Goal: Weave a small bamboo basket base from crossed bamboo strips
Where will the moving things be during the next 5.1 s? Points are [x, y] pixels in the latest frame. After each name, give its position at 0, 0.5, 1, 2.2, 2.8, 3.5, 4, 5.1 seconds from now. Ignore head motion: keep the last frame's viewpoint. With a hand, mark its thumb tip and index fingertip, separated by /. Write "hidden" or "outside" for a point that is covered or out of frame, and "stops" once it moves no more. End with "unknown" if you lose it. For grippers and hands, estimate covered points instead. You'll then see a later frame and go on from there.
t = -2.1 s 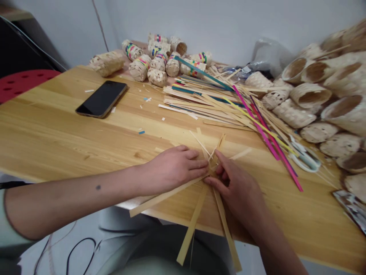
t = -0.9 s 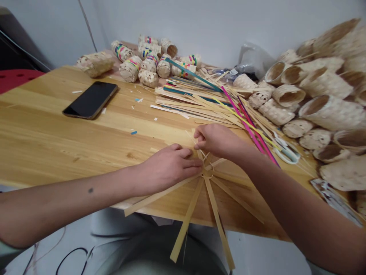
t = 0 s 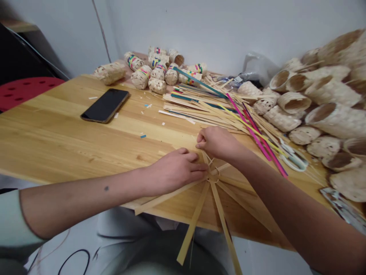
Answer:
left hand: [201, 180]/[205, 176] [200, 180]/[206, 176] [201, 178]/[204, 175] [197, 176]/[204, 174] [204, 178]/[202, 173] [201, 172]/[206, 171] [204, 167]/[200, 167] [206, 173]/[206, 170]
right hand: [200, 145]/[200, 145] [199, 142]/[200, 149] [196, 148]/[197, 152] [204, 148]/[204, 150] [209, 152]/[206, 157] [209, 159]/[210, 164] [211, 160]/[211, 164] [215, 158]/[215, 163]

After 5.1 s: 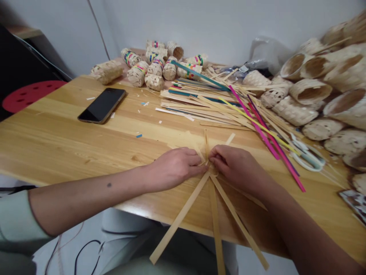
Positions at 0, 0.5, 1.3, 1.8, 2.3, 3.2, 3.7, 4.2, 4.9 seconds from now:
left hand: [203, 174]/[204, 171] [203, 172]/[206, 170] [200, 168]/[205, 164] [200, 168]/[202, 168] [198, 169]/[210, 166] [201, 171]/[208, 167] [201, 171]/[209, 167] [200, 170]/[206, 168] [202, 171]/[203, 168]
right hand: [215, 158]/[214, 163] [217, 157]/[216, 162] [218, 155]/[215, 159] [219, 155]/[218, 160] [218, 155]/[217, 160] [229, 136]/[225, 132] [227, 134]/[227, 135] unknown

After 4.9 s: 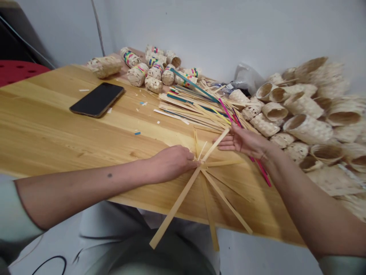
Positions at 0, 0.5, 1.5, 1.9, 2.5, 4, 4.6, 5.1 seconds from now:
left hand: [196, 168]/[196, 166] [195, 168]/[196, 167] [193, 166]/[201, 166] [200, 173]/[200, 167] [199, 177]/[200, 166] [200, 177]/[198, 168] [199, 176]/[201, 165] [198, 175]/[198, 167]
right hand: [226, 126]/[220, 136] [210, 146]/[203, 137] [212, 156]/[213, 160] [225, 154]/[230, 158] [199, 140]/[203, 144] [201, 135]/[203, 138] [183, 139]/[188, 138] [183, 129]/[186, 136]

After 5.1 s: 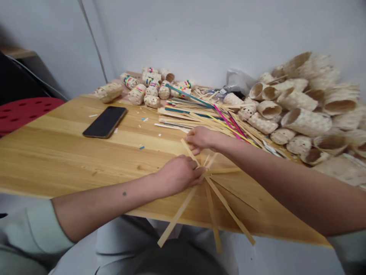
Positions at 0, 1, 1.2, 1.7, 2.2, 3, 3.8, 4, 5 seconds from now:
left hand: [202, 180]/[201, 172] [201, 182]/[202, 172] [201, 182]/[203, 172] [204, 183]/[204, 171] [202, 184]/[201, 172] [202, 185]/[202, 175] [202, 184]/[203, 172] [203, 180]/[207, 161] [198, 176]/[198, 169]
right hand: [182, 138]/[186, 145] [186, 149]/[192, 148] [185, 148]/[192, 147] [240, 141]/[233, 136] [210, 178]/[200, 172] [211, 170]/[206, 158] [209, 162]/[209, 167] [211, 162]/[213, 168] [209, 166]/[210, 171]

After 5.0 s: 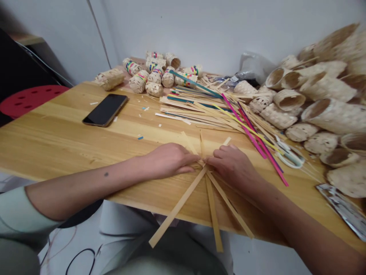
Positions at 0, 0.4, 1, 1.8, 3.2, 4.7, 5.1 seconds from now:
left hand: [197, 171]/[198, 164] [189, 165]/[185, 166] [178, 166]/[175, 165] [186, 156]/[185, 165] [202, 169]/[197, 173] [196, 179]/[199, 178] [196, 178]/[200, 177]
right hand: [211, 161]/[211, 167] [211, 161]/[207, 164] [213, 160]/[206, 162] [215, 160]/[207, 163] [213, 161]/[208, 165] [196, 140]/[189, 137] [184, 145]/[186, 145]

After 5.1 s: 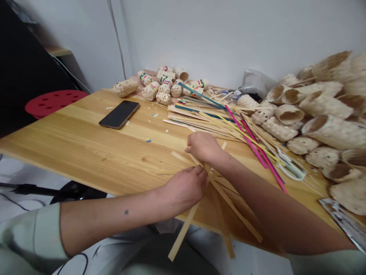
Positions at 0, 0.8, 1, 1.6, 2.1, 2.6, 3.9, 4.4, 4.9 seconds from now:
star-shaped basket base of crossed bamboo strips: [209, 175] [209, 177] [210, 177] [210, 177] [210, 176] [211, 176] [210, 179] [212, 180] [213, 181]
left hand: [198, 182]/[202, 182] [196, 181]/[205, 180] [197, 182]/[203, 183] [204, 181]/[206, 182] [201, 183]/[204, 182] [204, 182]/[208, 181] [207, 176]/[213, 173] [209, 178]/[208, 181] [209, 178]/[206, 180]
right hand: [188, 150]/[190, 150] [202, 157]/[195, 161] [203, 158]/[202, 161] [216, 166]/[215, 171] [219, 172]/[213, 174] [220, 174]/[219, 179] [217, 175]/[215, 176] [219, 174]/[213, 176] [222, 175]/[216, 177]

